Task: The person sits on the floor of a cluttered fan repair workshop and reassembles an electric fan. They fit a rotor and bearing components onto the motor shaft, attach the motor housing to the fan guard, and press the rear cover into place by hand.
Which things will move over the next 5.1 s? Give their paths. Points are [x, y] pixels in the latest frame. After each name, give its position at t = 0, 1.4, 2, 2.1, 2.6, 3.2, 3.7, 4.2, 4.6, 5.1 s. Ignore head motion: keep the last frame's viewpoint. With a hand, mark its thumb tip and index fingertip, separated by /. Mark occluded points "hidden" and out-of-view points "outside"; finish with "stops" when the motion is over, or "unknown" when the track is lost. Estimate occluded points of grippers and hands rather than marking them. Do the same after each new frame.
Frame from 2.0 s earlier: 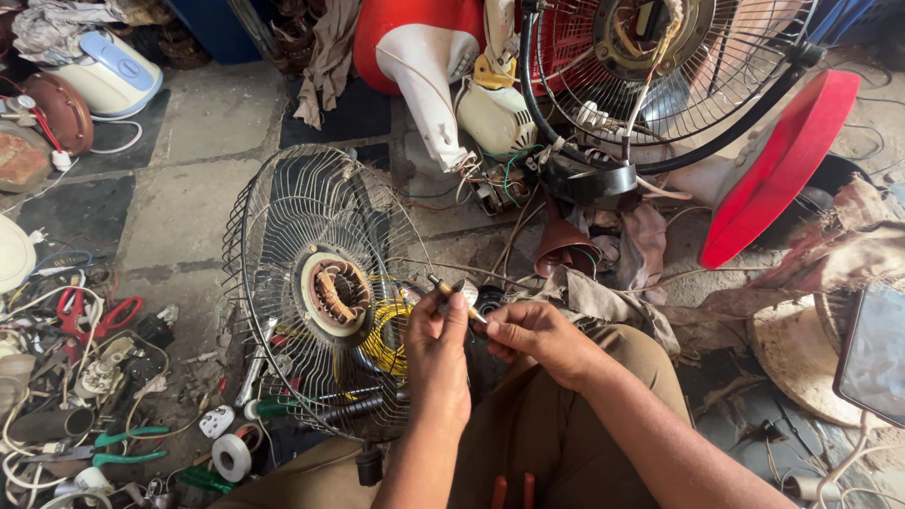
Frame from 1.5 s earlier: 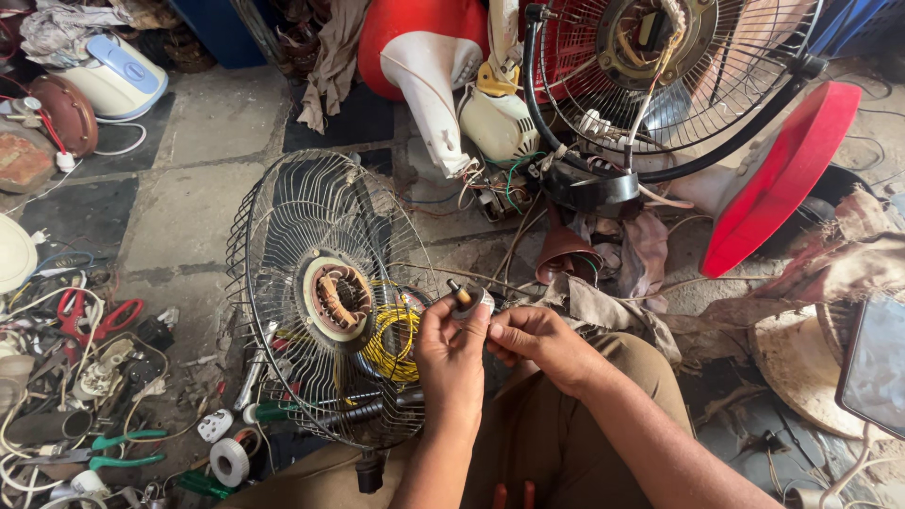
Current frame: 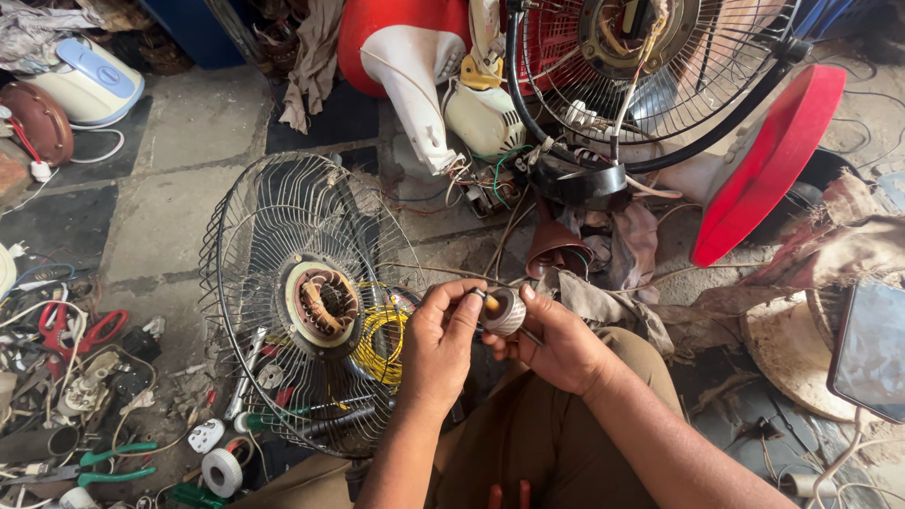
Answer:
metal rotor with shaft: [502, 311] [489, 315] [487, 319] [484, 318] [480, 313] [479, 317] [492, 321] [478, 347] [467, 367] [458, 368]
left hand: [475, 296]/[484, 287] [460, 308]/[460, 303] [456, 311]/[456, 306] [453, 310]/[454, 306] [445, 310]/[449, 301] [450, 309]/[453, 300] [458, 309]/[460, 302] [432, 356]/[422, 348] [405, 394]/[395, 385] [399, 392]/[390, 381]
right hand: [530, 286]/[492, 305] [513, 310]/[492, 296] [515, 299]/[486, 306] [511, 304]/[488, 299] [495, 331]/[490, 292] [504, 324]/[482, 298] [522, 296]/[486, 319] [512, 314]/[486, 324] [506, 321]/[482, 335] [497, 328]/[476, 338]

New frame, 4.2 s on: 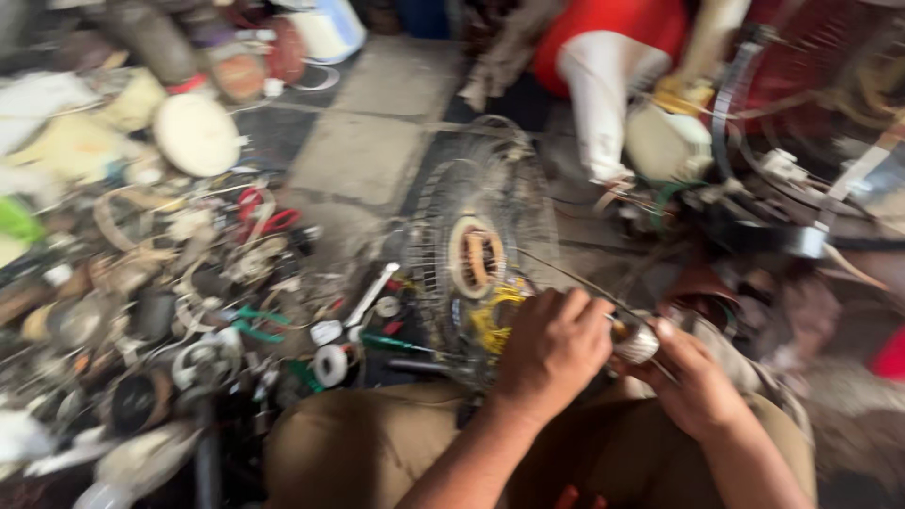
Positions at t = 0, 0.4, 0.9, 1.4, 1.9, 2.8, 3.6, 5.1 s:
metal rotor with shaft: [635, 341] [614, 355] [604, 352] [704, 303] [676, 303] [613, 312] [511, 422] [546, 307]
wire fan guard with stator and yellow wires: [481, 254] [481, 254] [481, 254] [481, 254] [481, 254] [499, 258] [469, 262] [471, 226]
dark metal motor housing cup: hidden hidden hidden hidden hidden [430, 275] [416, 278] [412, 289]
left hand: [606, 325]/[601, 314] [570, 348]/[565, 336] [560, 345]/[555, 333] [446, 360]/[433, 354] [387, 272]/[383, 264] [480, 342]/[489, 334] [369, 260]/[405, 249] [381, 256]/[411, 275]
right hand: [667, 328]/[633, 329] [655, 333]/[621, 338] [646, 335]/[615, 338] [737, 301]/[690, 293] [701, 301]/[678, 303] [627, 317]/[614, 304] [559, 426]/[517, 390] [530, 331]/[559, 286]

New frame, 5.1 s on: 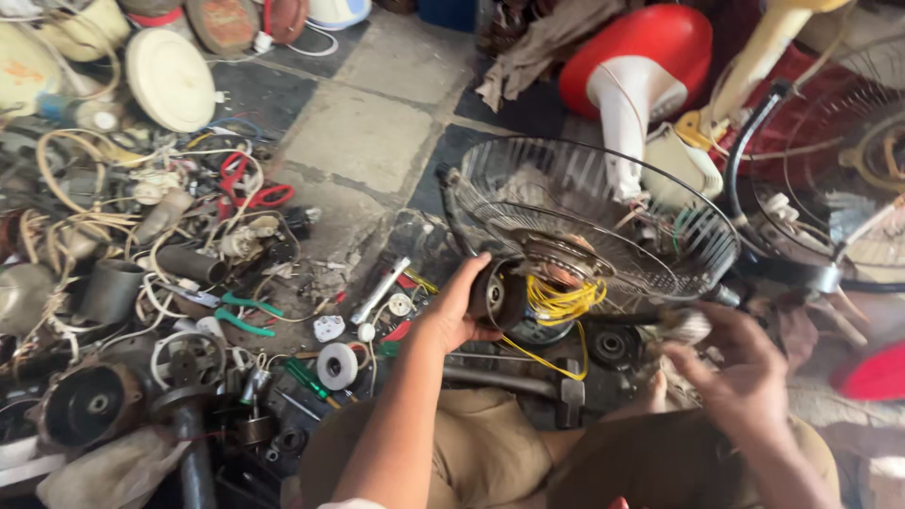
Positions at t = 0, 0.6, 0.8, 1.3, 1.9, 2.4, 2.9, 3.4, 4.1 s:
metal rotor with shaft: [684, 327] [538, 299] [535, 297] [525, 297] [523, 293] [526, 290] [528, 292] [531, 294] [536, 294]
left hand: [483, 256]/[506, 278] [494, 258]/[513, 269] [495, 259]/[515, 270] [500, 267]/[511, 276] [500, 267]/[514, 278] [505, 263]/[517, 276] [506, 263]/[519, 281] [508, 264]/[524, 279] [512, 262]/[530, 282]
right hand: [668, 350]/[695, 307] [530, 321]/[552, 281] [528, 321]/[549, 281] [521, 311]/[537, 290] [521, 306]/[538, 286] [522, 303]/[534, 293] [526, 304]/[536, 297] [572, 301]/[567, 321] [585, 301]/[580, 332]

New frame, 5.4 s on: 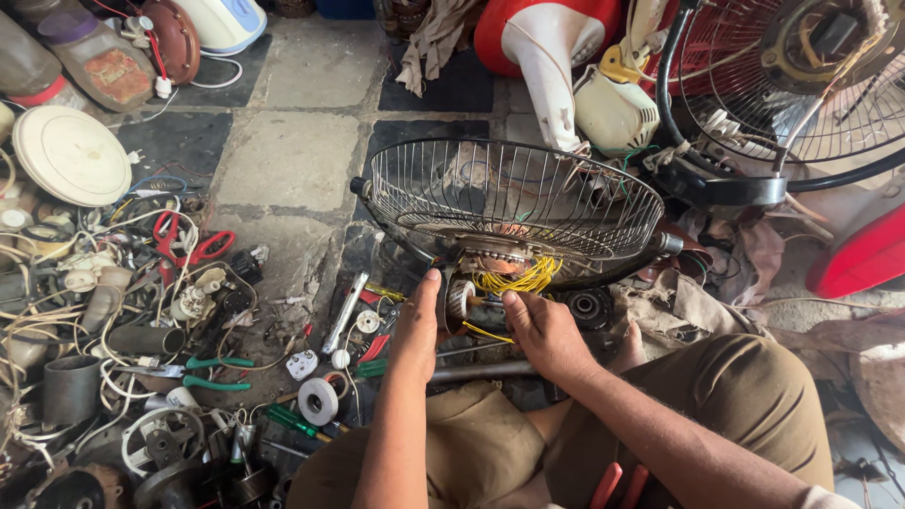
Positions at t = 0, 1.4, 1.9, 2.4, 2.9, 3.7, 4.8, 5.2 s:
metal rotor with shaft: [460, 298] [441, 327] [443, 328] [444, 320] hidden hidden [484, 443] [484, 429]
dark metal motor housing cup: [447, 298] [465, 288] [466, 288] [467, 281] [454, 283] [468, 284] stops
left hand: [432, 272]/[459, 279] [385, 308]/[423, 337] [390, 306]/[421, 333] [390, 304]/[417, 325] [386, 313]/[411, 321] [469, 435]/[472, 423] [432, 450]/[444, 432] [429, 430]/[451, 423]
right hand: [506, 296]/[514, 325] [479, 305]/[477, 317] [475, 321]/[481, 320] [426, 346]/[442, 319] [420, 344]/[431, 302] [480, 386]/[485, 345] [509, 405]/[490, 408] [493, 440]/[493, 394]

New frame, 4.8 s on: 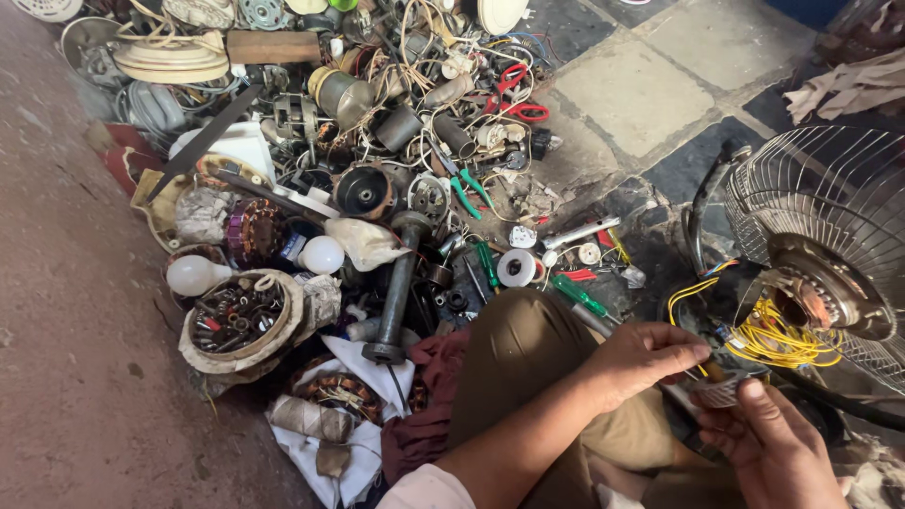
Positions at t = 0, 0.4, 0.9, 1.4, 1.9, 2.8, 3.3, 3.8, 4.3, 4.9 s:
metal rotor with shaft: [718, 390] [728, 382] [724, 374] [721, 353] [714, 355] [738, 368] [761, 362] [822, 389] [846, 409] [827, 421]
black round motor end cover with bearing: hidden hidden hidden [903, 421] [899, 428] [887, 414] [886, 412] [851, 411] [852, 414] [853, 424]
left hand: [701, 350]/[710, 350] [701, 338]/[704, 353] [716, 354]/[721, 373] [706, 337]/[732, 355] [712, 335]/[731, 356] [734, 348]/[739, 368] [757, 352]/[761, 363] [837, 423]/[823, 367] [861, 447]/[856, 384] [823, 445]/[844, 397]
right hand: [758, 390]/[721, 380] [717, 398]/[743, 371] [741, 414]/[747, 395] [889, 432]/[892, 415] [881, 437]/[872, 434] [872, 467]/[893, 457] [871, 462]/[887, 453] [840, 469]/[844, 452] [839, 473]/[846, 454] [832, 485]/[837, 452]

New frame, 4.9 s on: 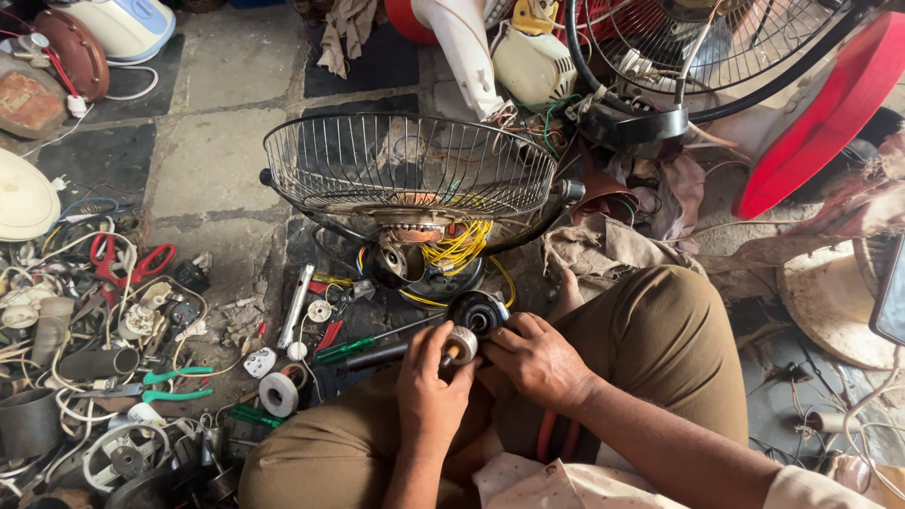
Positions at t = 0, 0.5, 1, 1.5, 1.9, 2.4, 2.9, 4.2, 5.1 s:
metal rotor with shaft: [458, 345] [432, 338] [410, 343] [430, 340] [445, 343] [457, 345] [426, 349] [442, 344] [443, 343]
left hand: [475, 358]/[446, 323] [453, 352]/[423, 319] [407, 340]/[401, 328] [459, 345]/[420, 323] [469, 353]/[440, 323] [467, 363]/[456, 328] [454, 356]/[422, 334] [462, 349]/[435, 324] [454, 359]/[436, 323]
right hand: [506, 370]/[488, 347] [504, 365]/[485, 342] [495, 353]/[486, 341] [496, 360]/[482, 348] [496, 361]/[483, 348] [499, 373]/[484, 354] [503, 371]/[483, 349] [499, 368]/[475, 344] [496, 378]/[475, 354]

